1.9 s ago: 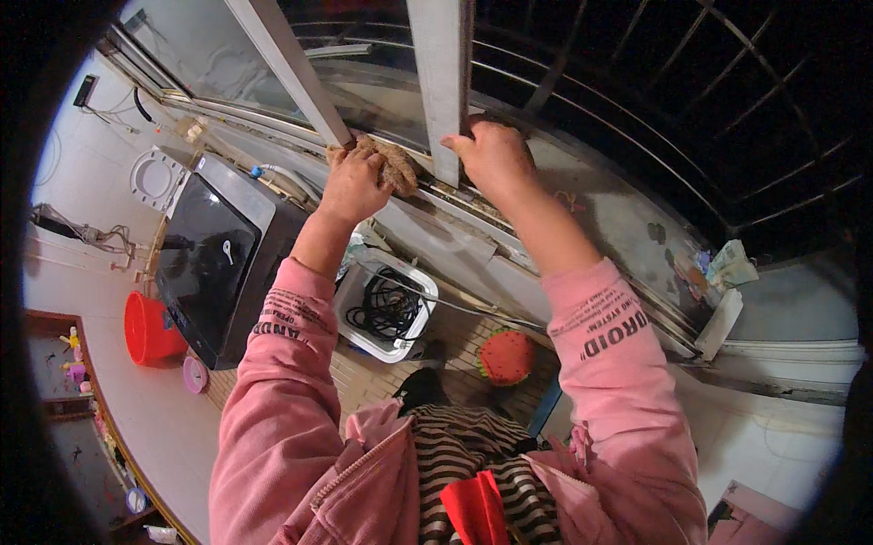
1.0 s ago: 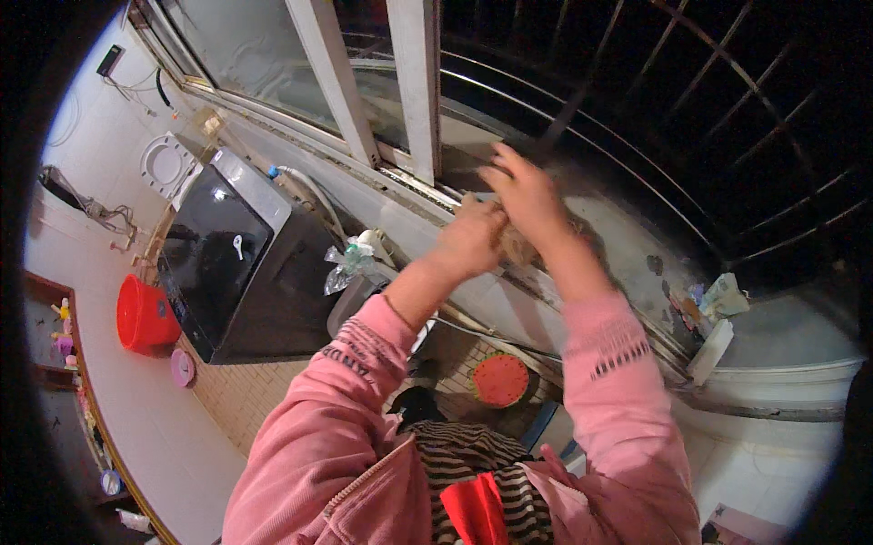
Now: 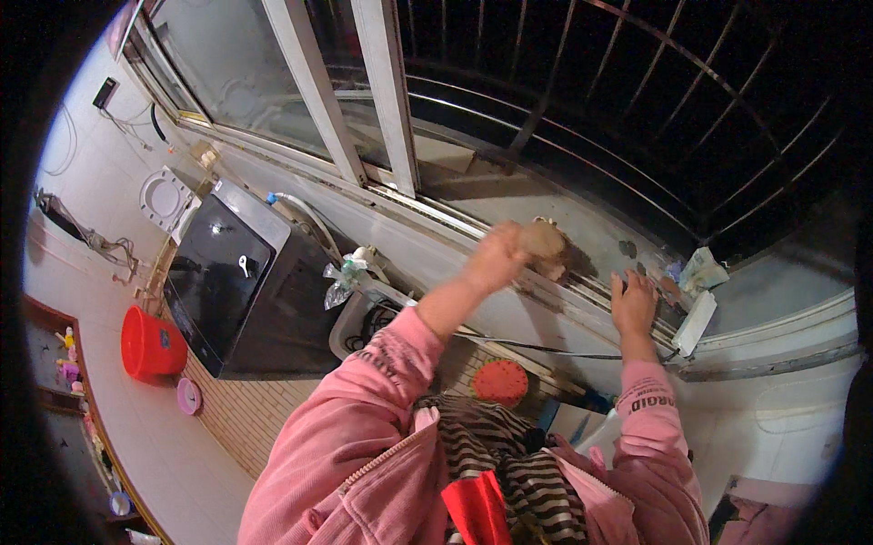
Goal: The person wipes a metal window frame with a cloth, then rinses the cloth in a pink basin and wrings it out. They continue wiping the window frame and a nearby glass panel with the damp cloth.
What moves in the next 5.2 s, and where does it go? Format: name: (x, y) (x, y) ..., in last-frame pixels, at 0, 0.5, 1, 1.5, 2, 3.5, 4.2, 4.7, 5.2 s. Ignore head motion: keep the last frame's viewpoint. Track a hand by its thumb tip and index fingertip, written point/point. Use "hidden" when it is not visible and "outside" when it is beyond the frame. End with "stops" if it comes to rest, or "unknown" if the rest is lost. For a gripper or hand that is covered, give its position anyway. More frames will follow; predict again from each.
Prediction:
brown cloth: (542, 247) (404, 199) (412, 201) (503, 243) (573, 275) (577, 262) (501, 235) (588, 283) (583, 281)
left hand: (522, 254)/(520, 233) (387, 201)/(389, 187) (406, 203)/(408, 187) (493, 258)/(503, 231) (567, 300)/(561, 293) (563, 268)/(569, 252) (526, 270)/(521, 255) (584, 313)/(601, 294) (498, 207)/(485, 193)

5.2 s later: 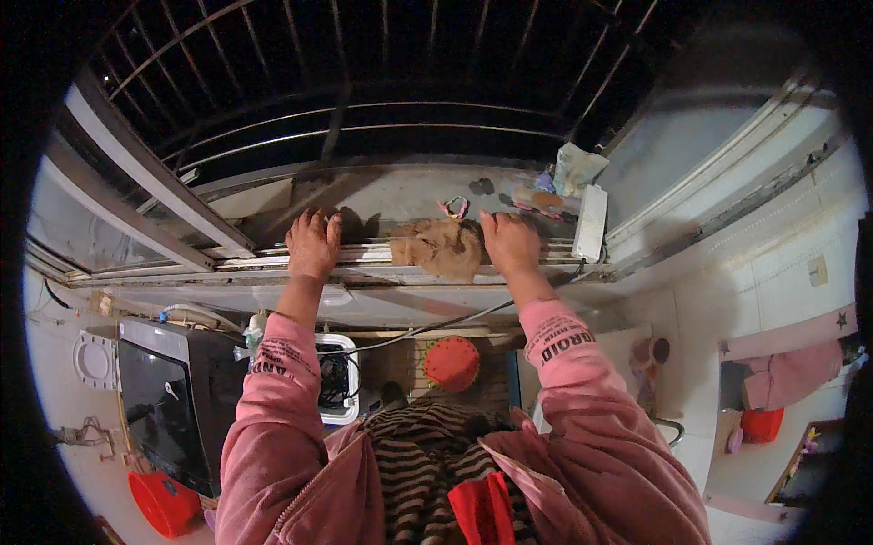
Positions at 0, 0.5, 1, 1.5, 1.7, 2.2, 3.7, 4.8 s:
white power strip: (591, 223) (591, 223) (591, 223) (593, 215) (593, 214) (595, 323) (601, 354) (585, 358)
pink bunny-ear hair tie: (454, 210) (457, 210) (374, 188) stops
left hand: (336, 218)/(322, 210) (345, 224)/(327, 214) (337, 226)/(322, 218) (336, 224)/(319, 217) (336, 223)/(317, 216) (342, 220)/(323, 213) (361, 218)/(338, 215) (361, 218)/(339, 219)
right hand: (485, 215)/(497, 224) (475, 214)/(468, 205) (413, 182)/(414, 152) (567, 234)/(603, 216) (575, 232)/(606, 217) (577, 344)/(608, 324) (583, 331)/(585, 331) (579, 328)/(582, 324)

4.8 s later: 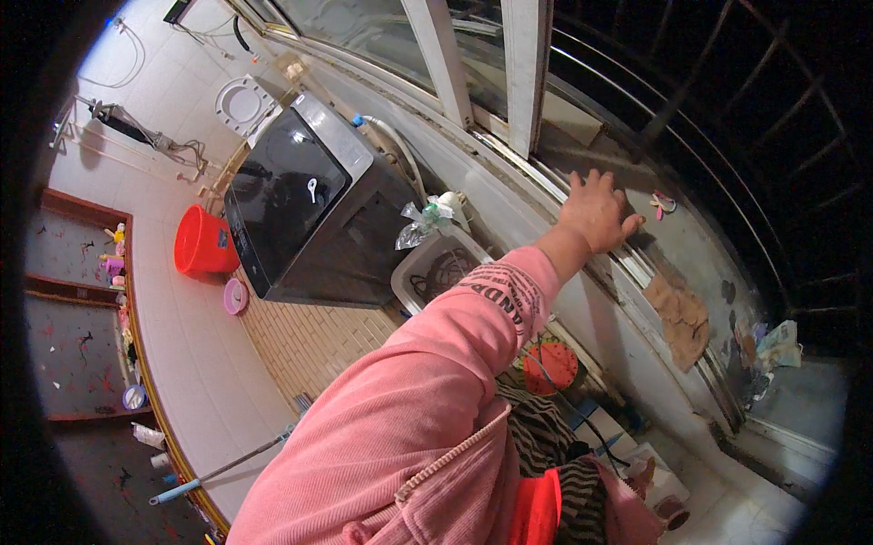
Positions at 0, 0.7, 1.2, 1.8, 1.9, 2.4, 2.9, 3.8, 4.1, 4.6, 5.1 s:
brown cloth: (679, 319) (679, 319) (671, 300) (676, 303) (675, 304) (670, 294) stops
left hand: (640, 221)/(615, 198) (638, 220)/(616, 198) (639, 218)/(623, 196) (457, 251)/(463, 235) (444, 228)/(451, 212) (421, 208)/(416, 208) (438, 222)/(451, 208) (432, 227)/(437, 215) (431, 235)/(437, 224) (502, 290)/(518, 280) (648, 236)/(633, 215)
right hand: (660, 445)/(663, 443) (689, 447)/(703, 441) (670, 338)/(669, 308) (677, 342)/(675, 315) (678, 343)/(676, 315) (674, 342)/(674, 312) (674, 341)/(675, 311) (673, 339)/(674, 309) (676, 339)/(676, 309) (672, 339)/(674, 311) (665, 327)/(669, 304)

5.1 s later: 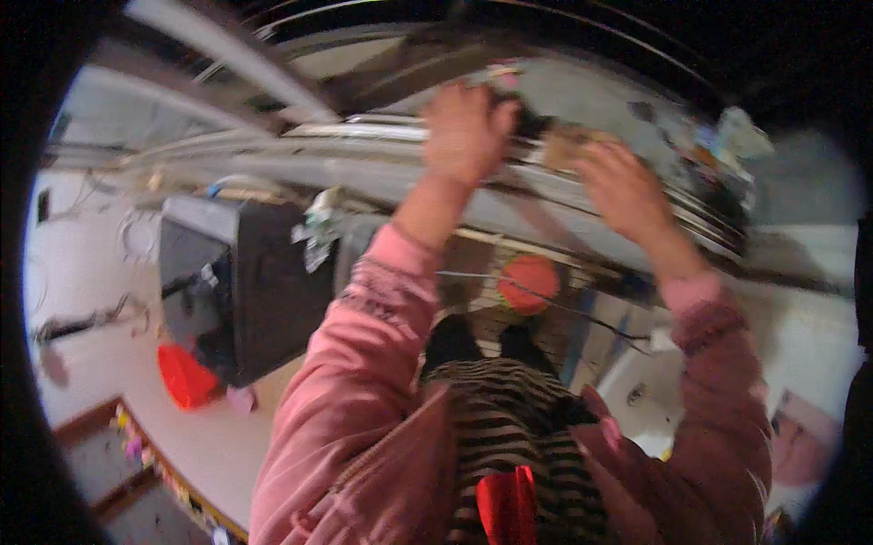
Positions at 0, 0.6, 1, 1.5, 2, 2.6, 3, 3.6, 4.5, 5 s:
brown cloth: (573, 147) (657, 184) (693, 204) (574, 154) (659, 187) (722, 212) (469, 115) (334, 129) (330, 122) (329, 135)
left hand: (508, 108)/(482, 98) (484, 104)/(454, 83) (495, 106)/(468, 84) (497, 108)/(469, 87) (491, 105)/(464, 84) (503, 105)/(475, 82) (436, 223)/(420, 188) (337, 239)/(320, 214) (274, 118)/(281, 121) (292, 158)/(293, 136)
right hand: (591, 186)/(579, 161) (661, 195)/(665, 195) (696, 203)/(702, 205) (534, 169)/(540, 170) (648, 206)/(654, 207) (706, 210)/(713, 217) (460, 106)/(478, 115) (349, 139)/(329, 123) (375, 96)/(360, 86) (370, 120)/(360, 112)

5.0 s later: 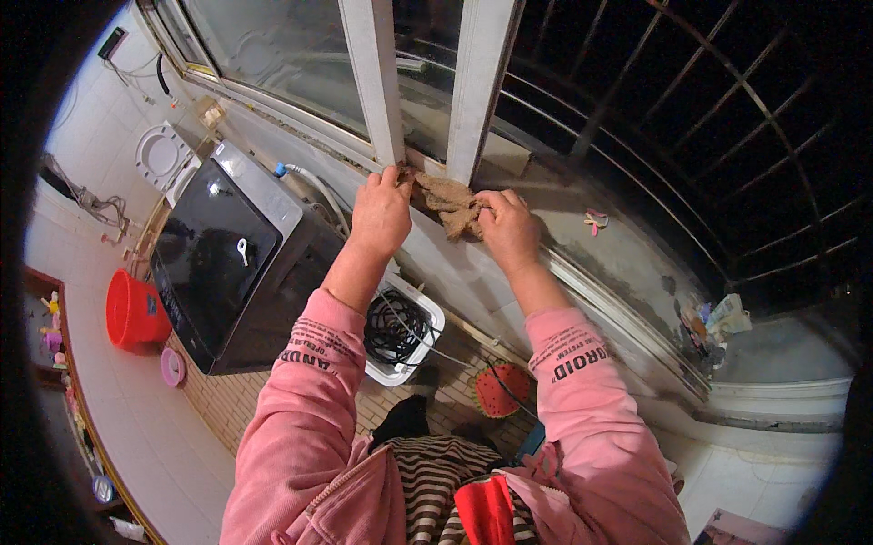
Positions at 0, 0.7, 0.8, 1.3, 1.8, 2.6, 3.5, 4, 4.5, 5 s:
brown cloth: (445, 200) (460, 213) (479, 223) (591, 302) (653, 351) (634, 328) (614, 298) (615, 317) (653, 346) (691, 329)
left hand: (400, 198)/(410, 179) (437, 221)/(438, 211) (462, 236)/(460, 227) (572, 328)/(566, 324) (635, 367)/(636, 359) (552, 226)/(540, 205) (548, 230)/(535, 210) stops
right hand: (486, 209)/(480, 198) (503, 221)/(492, 212) (518, 231)/(507, 222) (623, 313)/(616, 305) (674, 355)/(672, 342) (656, 332)/(662, 311) (656, 313)/(652, 306) (651, 362)/(653, 364) (682, 395)/(687, 387) (733, 330)/(731, 323)

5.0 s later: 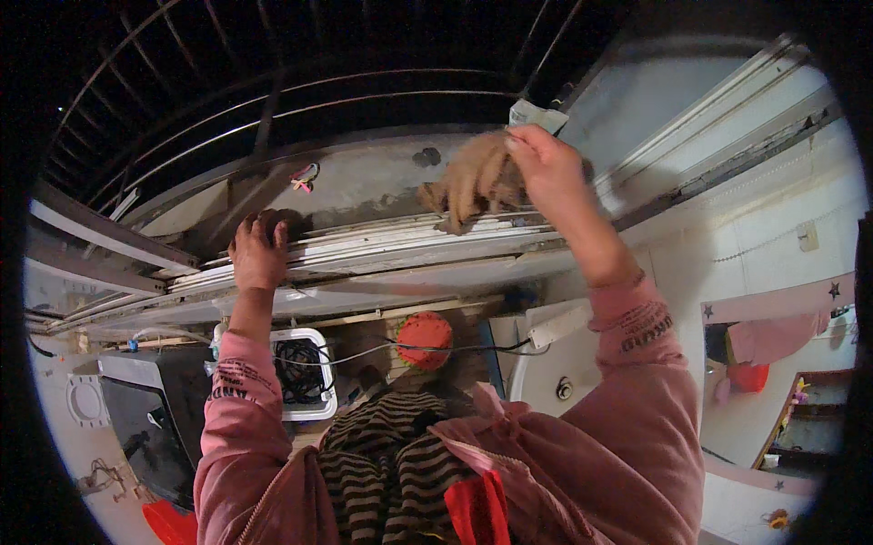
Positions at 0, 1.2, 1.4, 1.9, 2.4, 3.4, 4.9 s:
brown cloth: (476, 178) (399, 218) stops
right hand: (506, 144)/(504, 137) (506, 223)/(535, 223) (513, 217)/(537, 221) (524, 218)/(535, 221) (530, 217)/(540, 217) (537, 228)/(512, 224) (501, 100)/(503, 81)

